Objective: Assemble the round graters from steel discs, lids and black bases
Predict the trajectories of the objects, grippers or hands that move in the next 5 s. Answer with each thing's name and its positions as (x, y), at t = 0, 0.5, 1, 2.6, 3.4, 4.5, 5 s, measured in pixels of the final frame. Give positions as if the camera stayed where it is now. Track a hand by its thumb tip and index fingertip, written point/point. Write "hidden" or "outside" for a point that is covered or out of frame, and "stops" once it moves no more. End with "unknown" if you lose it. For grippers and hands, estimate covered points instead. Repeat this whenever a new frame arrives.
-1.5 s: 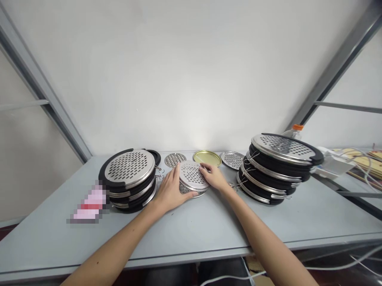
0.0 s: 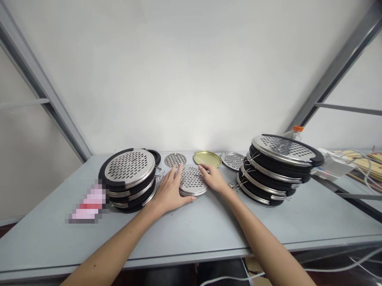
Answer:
perforated steel lid: (193, 180) (192, 181) (191, 179) (190, 179) (190, 179) (193, 170) (194, 173)
round steel tray: (193, 194) (193, 194) (193, 194) hidden hidden (191, 177) (193, 184)
left hand: (193, 200)/(182, 165) (192, 201)/(183, 168) (191, 200)/(182, 169) (191, 197)/(183, 170) (190, 196)/(183, 173) (188, 181)/(187, 171) (189, 191)/(190, 173)
right hand: (199, 167)/(195, 167) (196, 169)/(195, 167) (197, 169)/(197, 165) (196, 173)/(196, 168) (196, 172)/(196, 167) (204, 161)/(198, 163) (206, 167)/(202, 162)

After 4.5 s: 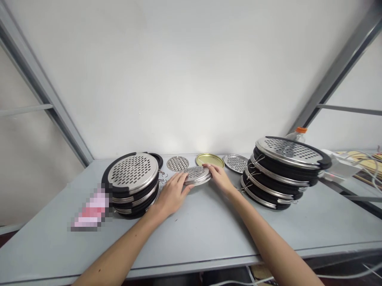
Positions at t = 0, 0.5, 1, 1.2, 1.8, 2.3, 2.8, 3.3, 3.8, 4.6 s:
perforated steel lid: (196, 173) (198, 176) (195, 177) (195, 177) (194, 161) (196, 151) (194, 167) (192, 167) (194, 155) (189, 155)
round steel tray: (198, 181) (199, 189) (197, 187) (197, 188) (195, 169) (196, 167) (194, 173) (192, 176) (195, 169) (191, 168)
left hand: (192, 184)/(190, 174) (193, 195)/(194, 176) (185, 189)/(192, 176) (186, 190)/(192, 176) (186, 176)/(187, 171) (187, 173)/(186, 169) (187, 177)/(182, 162) (184, 173)/(184, 167) (182, 171)/(182, 169) (182, 170)/(182, 169)
right hand: (207, 163)/(201, 166) (209, 170)/(205, 165) (205, 169)/(202, 167) (203, 171)/(200, 167) (217, 159)/(205, 157) (210, 164)/(204, 161) (202, 175)/(200, 170) (198, 174)/(197, 164) (204, 173)/(199, 169) (205, 166)/(199, 164)

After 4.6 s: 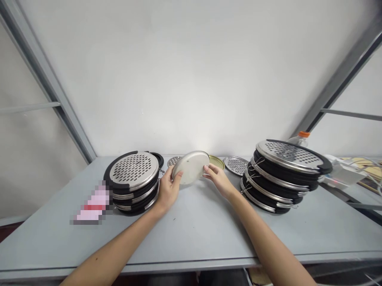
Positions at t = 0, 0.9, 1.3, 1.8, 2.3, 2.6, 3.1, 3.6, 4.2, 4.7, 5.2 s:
perforated steel lid: (189, 156) (197, 165) (196, 160) (200, 179) (203, 190) (200, 191) (198, 194) (201, 191) (201, 186) (197, 185) (198, 185)
round steel tray: (190, 168) (198, 177) (196, 173) hidden hidden hidden hidden hidden hidden hidden hidden
left hand: (182, 170)/(182, 169) (190, 178)/(190, 177) (187, 174)/(186, 174) (193, 190)/(201, 181) (202, 210)/(205, 187) (202, 219)/(198, 179) (196, 217)/(195, 184) (198, 209)/(189, 173) (195, 197)/(192, 179) (191, 189)/(187, 183) (194, 193)/(189, 177)
right hand: (204, 167)/(199, 165) (207, 174)/(204, 166) (207, 175)/(202, 170) (208, 172)/(204, 167) (206, 173)/(203, 170) (204, 175)/(201, 172) (201, 176)/(199, 173) (195, 191)/(191, 176) (195, 183)/(196, 171) (200, 178)/(200, 168) (198, 186)/(197, 171)

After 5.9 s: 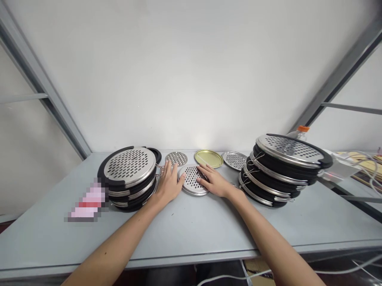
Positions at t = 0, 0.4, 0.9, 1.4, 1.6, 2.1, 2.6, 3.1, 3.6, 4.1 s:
black round base: (154, 154) (154, 154) (154, 154) (156, 154) (157, 154) (161, 155) (162, 152) (164, 155) (169, 153) (185, 155)
left hand: (184, 173)/(177, 163) (185, 170)/(177, 161) (180, 162)/(168, 156) (176, 161)/(170, 165) (174, 164)/(171, 166) (168, 167)/(175, 161) (171, 164)/(175, 156) (172, 164)/(178, 156) (172, 159)/(176, 148) (183, 162)/(190, 152)

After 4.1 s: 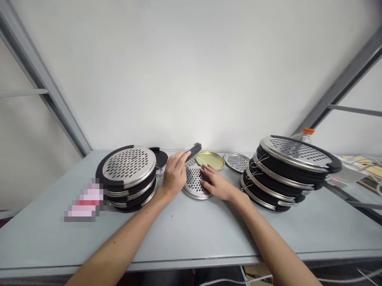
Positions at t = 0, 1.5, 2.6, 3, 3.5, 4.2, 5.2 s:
perforated steel lid: (198, 182) (198, 182) (209, 182) (210, 174) (217, 169) (207, 182) (203, 182)
black round base: (187, 156) (195, 165) (182, 172) (183, 171) (190, 183) (187, 185) (185, 185)
left hand: (184, 163)/(191, 152) (185, 175)/(183, 160) (179, 177)/(182, 171) (178, 176)/(180, 170) (191, 199)/(195, 191) (184, 187)/(185, 177) (189, 194)/(189, 174)
right hand: (201, 181)/(197, 171) (203, 172)/(201, 164) (198, 200)/(196, 168) (206, 183)/(200, 164) (213, 174)/(210, 158) (198, 189)/(191, 177) (197, 182)/(199, 170)

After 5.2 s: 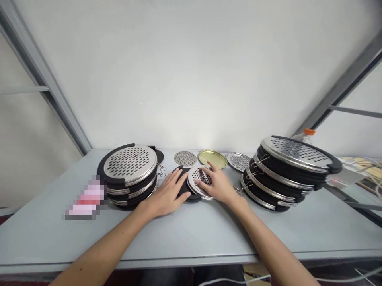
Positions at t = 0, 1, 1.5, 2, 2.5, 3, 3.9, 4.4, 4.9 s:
perforated steel lid: (203, 182) (198, 184) (198, 184) (199, 183) (200, 182) (196, 180) (197, 180) (196, 180) (192, 180)
right hand: (197, 181)/(199, 169) (204, 173)/(204, 169) (205, 172)/(205, 170) (207, 170)/(208, 167) (201, 180)/(199, 165) (197, 184)/(192, 171) (201, 177)/(201, 165) (200, 176)/(199, 167) (199, 176)/(195, 166)

